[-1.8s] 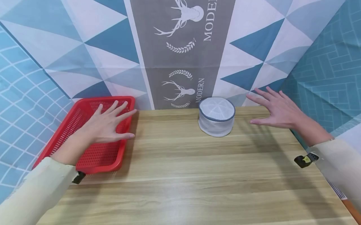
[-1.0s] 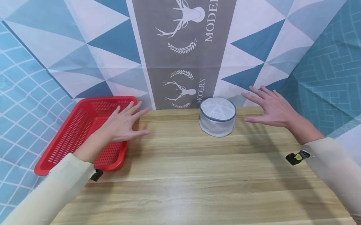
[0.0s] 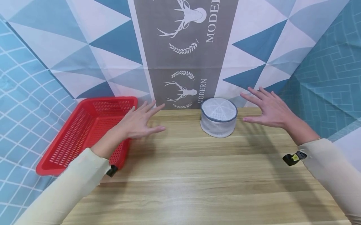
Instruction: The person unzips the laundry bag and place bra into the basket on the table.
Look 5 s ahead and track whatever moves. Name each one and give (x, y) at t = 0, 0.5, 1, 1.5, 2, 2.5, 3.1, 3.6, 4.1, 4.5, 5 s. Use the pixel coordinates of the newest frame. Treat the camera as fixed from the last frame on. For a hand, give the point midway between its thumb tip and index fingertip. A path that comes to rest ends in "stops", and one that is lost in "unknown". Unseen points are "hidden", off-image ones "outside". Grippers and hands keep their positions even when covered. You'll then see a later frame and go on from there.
left hand: (160, 117) (168, 118) (173, 120) (179, 120) (183, 118) (187, 119) (192, 119) (195, 119) (198, 117) (198, 113) (203, 112)
right hand: (242, 107) (238, 108) (236, 109) (234, 108) (233, 106) stops

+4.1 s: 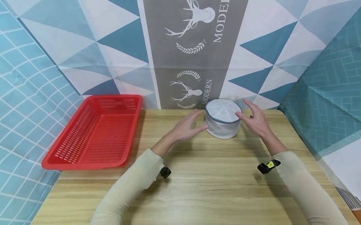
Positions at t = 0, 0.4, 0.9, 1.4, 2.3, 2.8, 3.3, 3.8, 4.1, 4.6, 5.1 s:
white round mesh laundry bag: (223, 119) (223, 119) (223, 119) (224, 119) (223, 119) (223, 119) (222, 120) (220, 121) (218, 122) (216, 123) (213, 125)
left hand: (203, 117) (203, 113) (207, 113) (212, 113) (212, 116) (211, 116) (210, 117) (208, 118) (206, 119) (203, 121) (200, 123)
right hand: (238, 105) (241, 105) (240, 105) (238, 106) (234, 110) (234, 110) (232, 111) (230, 112) (228, 113) (226, 114) (223, 116)

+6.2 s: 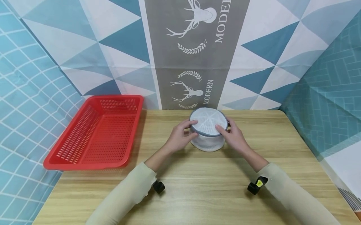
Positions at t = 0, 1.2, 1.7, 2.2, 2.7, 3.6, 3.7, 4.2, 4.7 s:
white round mesh laundry bag: (208, 129) (202, 134) (200, 135) stops
left hand: (195, 128) (188, 133) (185, 136) (181, 133) (179, 127) (181, 126) (181, 126) (182, 127) (180, 129)
right hand: (218, 121) (212, 126) (210, 127) (211, 124) (209, 121) (202, 132) (201, 133) stops

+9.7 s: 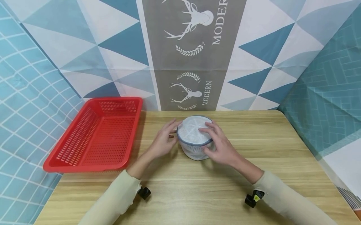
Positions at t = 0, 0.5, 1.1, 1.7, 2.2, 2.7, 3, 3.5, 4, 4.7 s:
left hand: (176, 131) (179, 133) (179, 141) (175, 134) (178, 135) (180, 137) (179, 139) (177, 132) (178, 134) (178, 138)

